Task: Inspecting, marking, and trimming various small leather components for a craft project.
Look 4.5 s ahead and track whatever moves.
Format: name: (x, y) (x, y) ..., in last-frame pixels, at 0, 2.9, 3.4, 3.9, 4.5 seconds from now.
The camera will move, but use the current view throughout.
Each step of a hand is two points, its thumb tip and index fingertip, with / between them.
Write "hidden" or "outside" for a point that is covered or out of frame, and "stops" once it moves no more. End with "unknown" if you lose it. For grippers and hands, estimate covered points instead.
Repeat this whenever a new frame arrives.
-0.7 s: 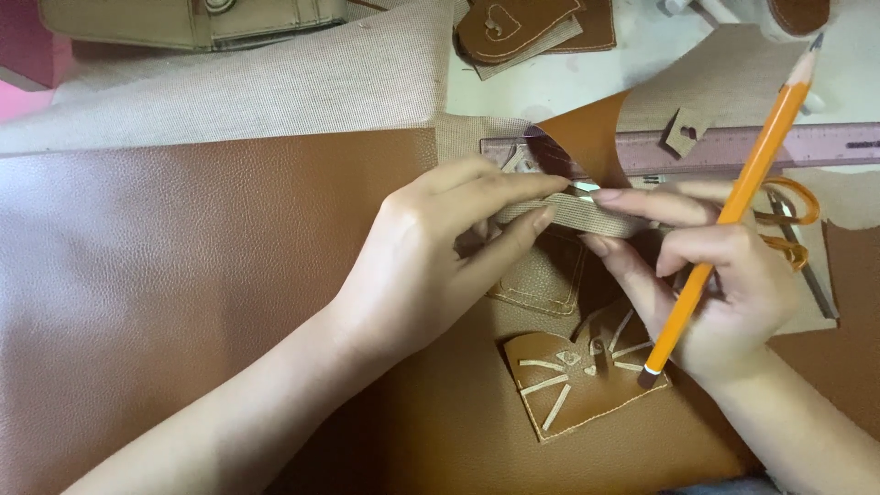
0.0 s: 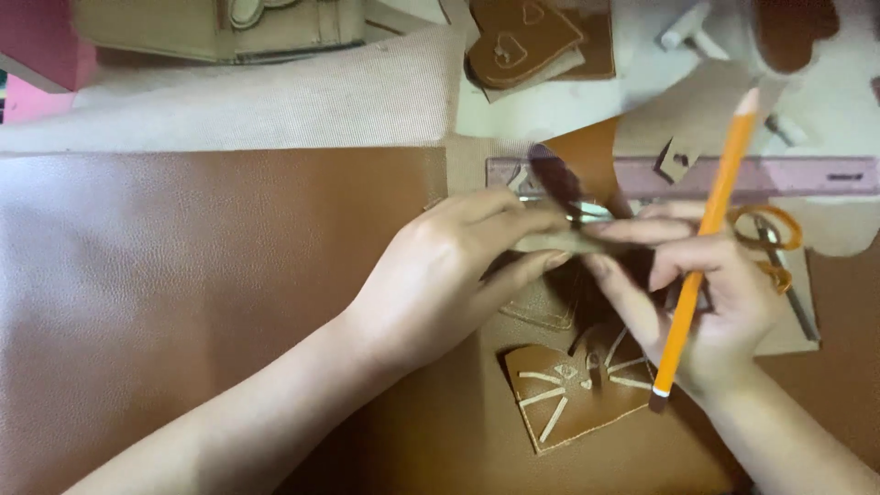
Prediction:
orange pencil: (707, 242) (734, 425) (704, 227) (686, 227) (693, 232)
leather scrap with long narrow strip: (572, 242) (576, 217) (583, 220) (590, 236) (593, 236)
left hand: (558, 260)/(561, 224) (547, 258)/(558, 223) (556, 262)/(564, 222) (559, 261)/(568, 219) (559, 261)/(581, 213)
right hand: (597, 255)/(652, 280) (787, 397)/(771, 399) (608, 245)/(653, 262) (587, 249)/(649, 280) (592, 248)/(645, 282)

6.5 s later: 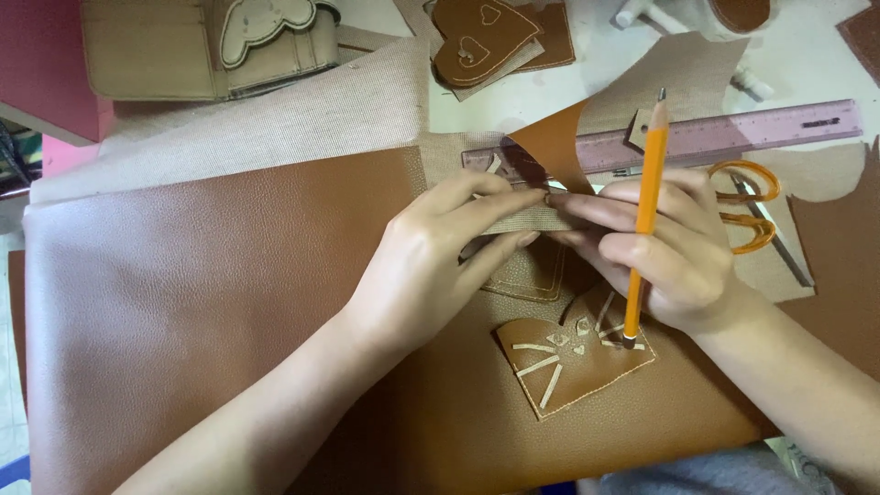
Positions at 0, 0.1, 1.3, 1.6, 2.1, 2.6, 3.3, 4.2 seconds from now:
orange pencil: (646, 217) (645, 218) (640, 202) (649, 196) (650, 200) (652, 199) (644, 212) (651, 217)
left hand: (528, 236)/(539, 194) (527, 236)/(539, 197) (523, 233)/(529, 209) (529, 244)/(528, 193) (530, 237)/(527, 206) (524, 237)/(528, 213) (528, 235)/(527, 220) (529, 237)/(532, 222)
right hand: (577, 237)/(613, 256) (576, 235)/(613, 255) (578, 220)/(603, 241) (575, 218)/(610, 235) (568, 220)/(608, 239) (571, 214)/(612, 238) (571, 228)/(609, 251) (573, 230)/(595, 259)

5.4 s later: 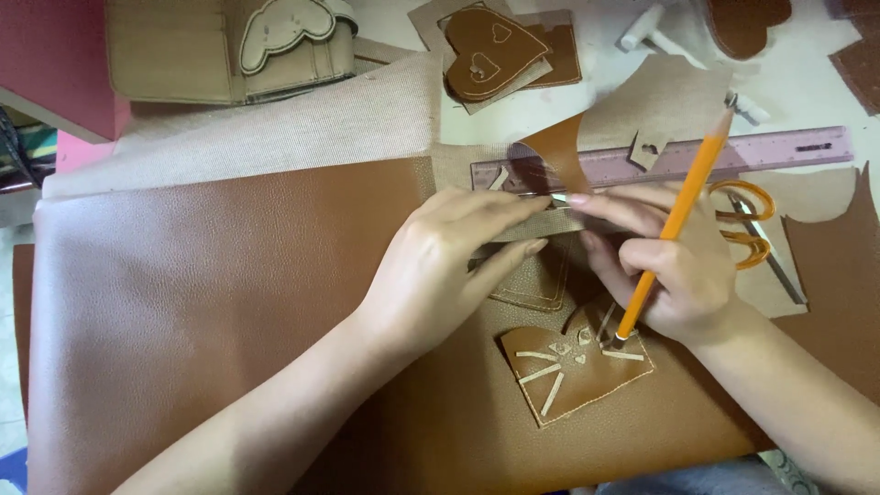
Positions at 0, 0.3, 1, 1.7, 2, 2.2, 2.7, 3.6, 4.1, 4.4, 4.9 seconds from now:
orange pencil: (674, 223) (672, 226) (665, 239) (659, 235) (657, 236) (655, 233) (649, 235) (639, 249) (643, 253) (651, 246) (643, 253)
leather scrap with long narrow strip: (561, 221) (557, 222) (555, 224) (553, 232) (556, 237) (557, 235) (558, 242) stops
left hand: (535, 249)/(544, 199) (532, 246)/(534, 205) (534, 242)/(531, 232) (536, 247)/(534, 232) (537, 249)/(535, 235) (535, 247)/(537, 235) (535, 249)/(535, 238) (549, 262)/(542, 253) (553, 273)/(549, 255) (548, 261)/(547, 249) (545, 256)/(542, 245)
right hand: (583, 233)/(631, 270) (583, 237)/(620, 259) (578, 249)/(617, 272) (578, 244)/(616, 269) (571, 250)/(615, 271) (575, 249)/(616, 272) (609, 246)/(616, 272) (596, 271)/(604, 283) (607, 275)/(606, 282) (619, 265)/(613, 281) (600, 267)/(608, 278)

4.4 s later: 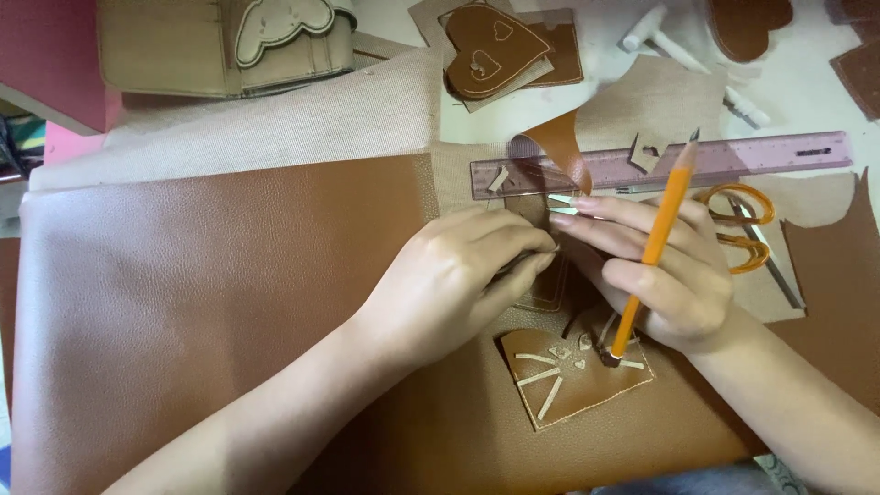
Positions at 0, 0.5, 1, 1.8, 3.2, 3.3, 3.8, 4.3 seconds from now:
orange pencil: (653, 247) (645, 255) (643, 259) (647, 252) (668, 244) (679, 236) (689, 233) (691, 222)
leather scrap with long narrow strip: (560, 242) (556, 243) (556, 242) (557, 241) (570, 240) (578, 239) stops
left hand: (548, 261)/(547, 249) (546, 257)/(542, 246) (546, 255)/(540, 245) (544, 254)/(544, 245) (547, 239)/(534, 247) (549, 247)/(538, 252) (578, 280)/(552, 261) (563, 272)/(557, 259)
right hand: (621, 267)/(613, 283) (601, 268)/(609, 280) (595, 266)/(613, 288) (604, 267)/(618, 287) (617, 260)/(623, 273) (618, 242)/(632, 267) (614, 261)/(642, 285) (594, 241)/(644, 273)

